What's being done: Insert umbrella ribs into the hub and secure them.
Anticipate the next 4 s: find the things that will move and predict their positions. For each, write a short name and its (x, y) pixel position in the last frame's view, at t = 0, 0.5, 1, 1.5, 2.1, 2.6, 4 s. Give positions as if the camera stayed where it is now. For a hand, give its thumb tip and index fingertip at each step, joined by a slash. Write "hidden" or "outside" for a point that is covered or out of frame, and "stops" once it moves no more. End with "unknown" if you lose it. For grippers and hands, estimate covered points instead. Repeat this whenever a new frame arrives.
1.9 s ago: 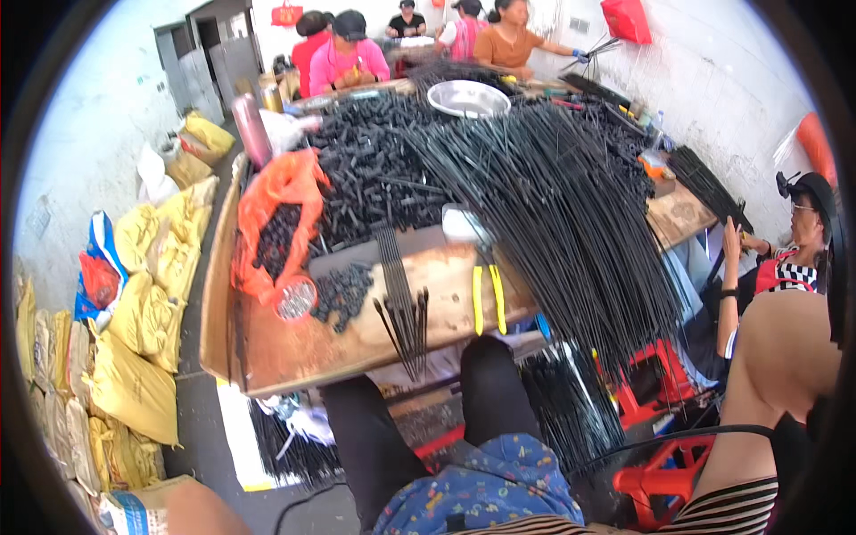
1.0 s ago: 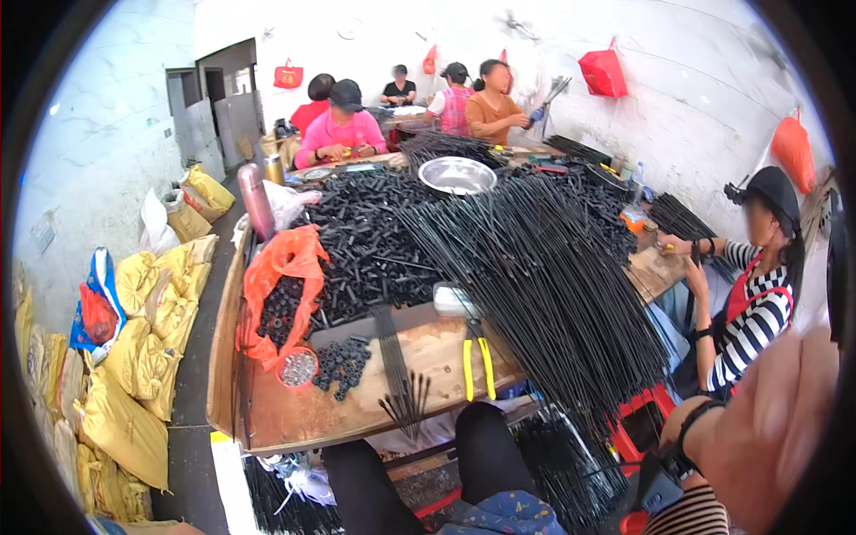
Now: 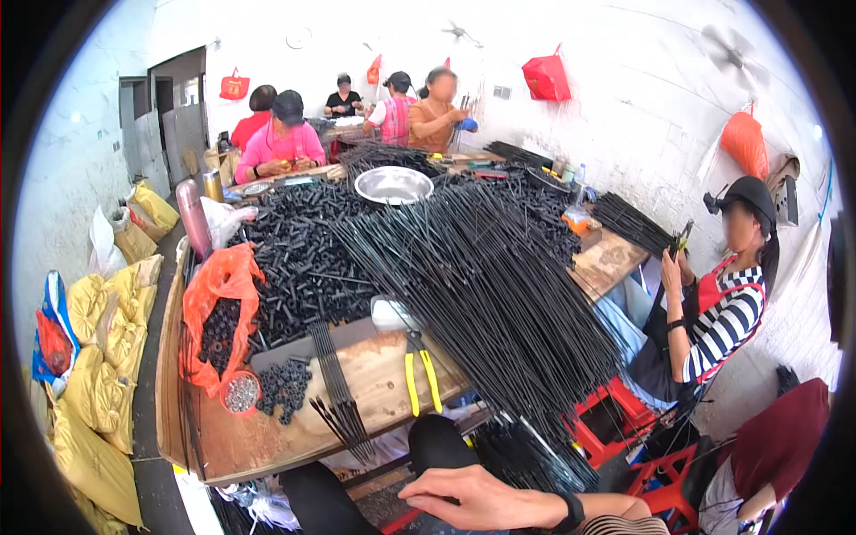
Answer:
right hand: (420, 504)/(408, 491) (419, 482)/(411, 472) (413, 478)/(403, 467) (424, 481)/(413, 474) (413, 484)/(401, 475) (409, 474)/(401, 464) (390, 310)/(387, 312)

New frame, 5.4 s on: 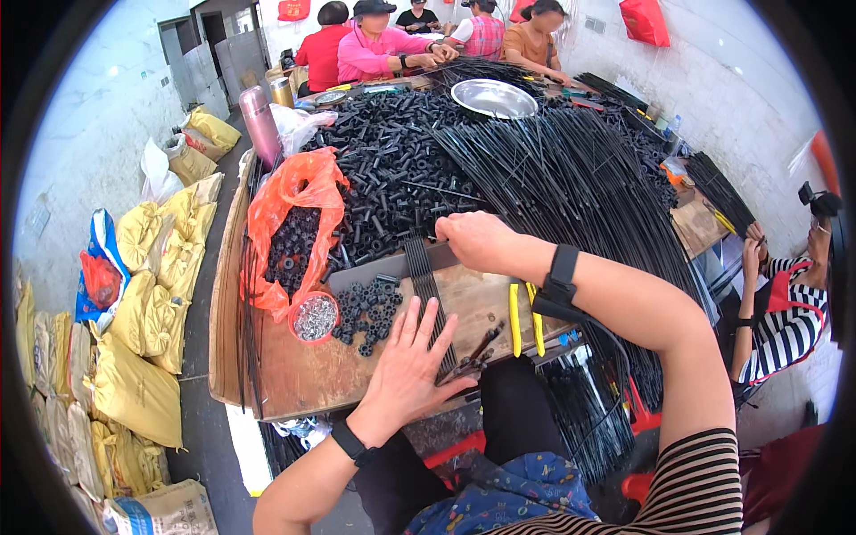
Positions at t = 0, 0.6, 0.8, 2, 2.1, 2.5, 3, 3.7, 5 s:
left hand: (471, 382)/(453, 317) (446, 383)/(440, 324) (458, 377)/(450, 320) (463, 386)/(440, 320) (464, 386)/(440, 320) (465, 392)/(443, 320) (465, 393)/(436, 318) (465, 395)/(439, 320) (473, 384)/(457, 320)
right hand: (453, 240)/(448, 235) (578, 324)/(572, 315) (649, 364)/(637, 346) (448, 235)/(442, 236) (449, 236)/(442, 237) (443, 234)/(436, 235) (439, 237)/(433, 238) (435, 236)/(426, 230) (505, 224)/(502, 224)

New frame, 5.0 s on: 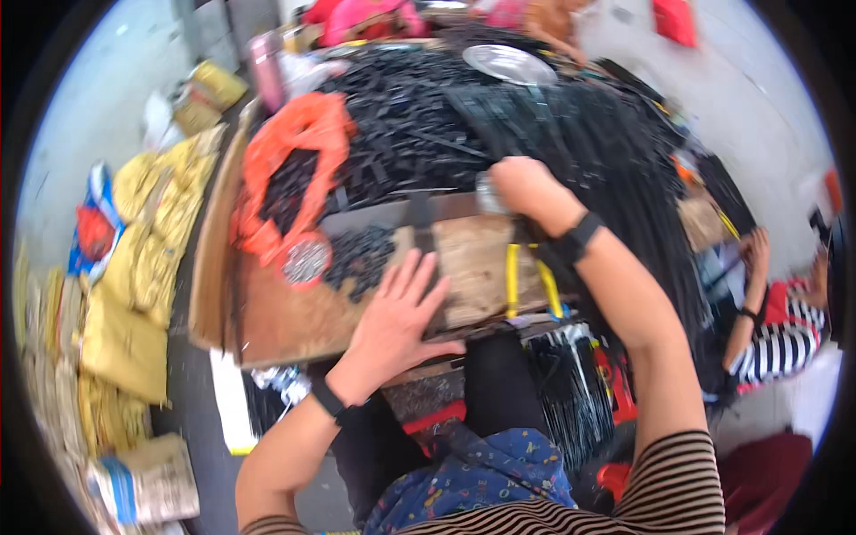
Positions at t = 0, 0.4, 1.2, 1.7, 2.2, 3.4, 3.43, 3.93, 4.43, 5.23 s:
bundle of black umbrella ribs: (427, 265) (421, 272) (421, 278) (420, 282) (420, 279) (419, 282) (419, 283) (421, 284) (415, 269) (425, 308)
right hand: (503, 188)/(501, 188) (470, 166)/(470, 165) (444, 193)/(434, 194) (438, 195)/(432, 195) (431, 194)/(424, 193) (426, 195)/(416, 183) (425, 195)/(415, 184) (445, 179)/(432, 175) (494, 184)/(493, 184) (513, 206)/(496, 192)

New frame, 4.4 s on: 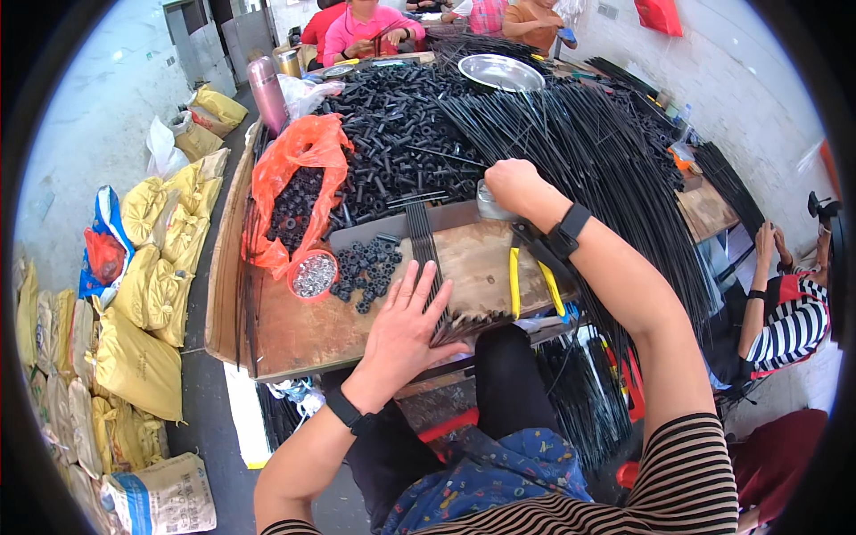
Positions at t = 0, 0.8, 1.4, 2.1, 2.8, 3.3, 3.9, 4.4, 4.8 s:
bundle of black umbrella ribs: (428, 274) (438, 309) (437, 313) (440, 309) (447, 306) (446, 303) (440, 302) (451, 321) (390, 302)
thin silver wire: hidden (482, 189) (470, 238) (471, 236) (475, 235) (472, 235) (425, 227) (489, 306) (283, 259)
left hand: (462, 351)/(450, 283) (461, 323)/(469, 313) (448, 255)/(457, 229) (455, 254)/(462, 227) (469, 258)/(479, 232) (466, 258)/(477, 236) (464, 282)/(475, 272) (463, 347)/(471, 336) (420, 323)/(439, 321)
right hand: (501, 190)/(500, 191) (513, 207)/(497, 195) (508, 241)/(499, 228) (513, 239)/(499, 225) (522, 245)/(505, 235) (526, 235)/(506, 223) (496, 207)/(482, 183) (438, 227)/(409, 207) (428, 223)/(413, 214)

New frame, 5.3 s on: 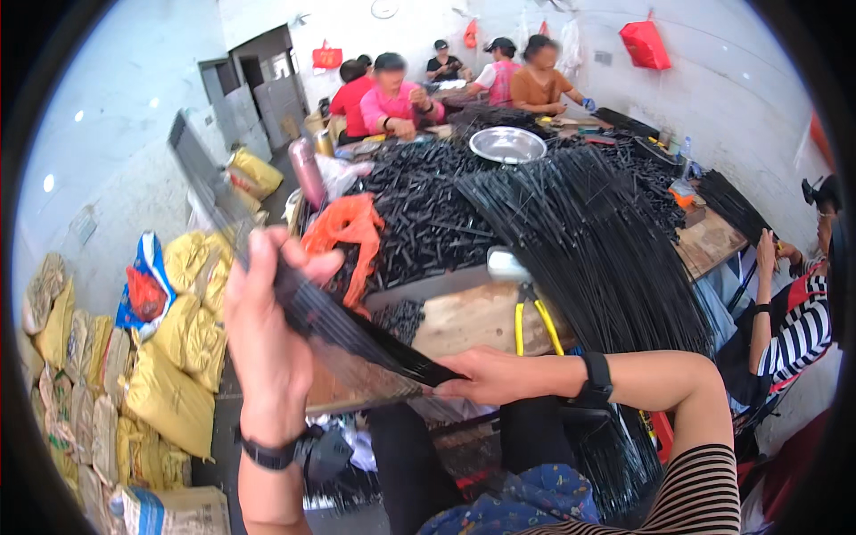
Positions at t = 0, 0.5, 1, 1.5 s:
bundle of black umbrella ribs: (328, 318) (395, 410) (427, 480) (417, 510)
left hand: (248, 237)/(278, 237) (305, 289)/(316, 295) (404, 469)/(393, 431) (450, 513)/(419, 524)
right hand: (440, 384)/(429, 379) (449, 476)/(442, 477) (447, 504)/(448, 502) (456, 526)/(456, 521)

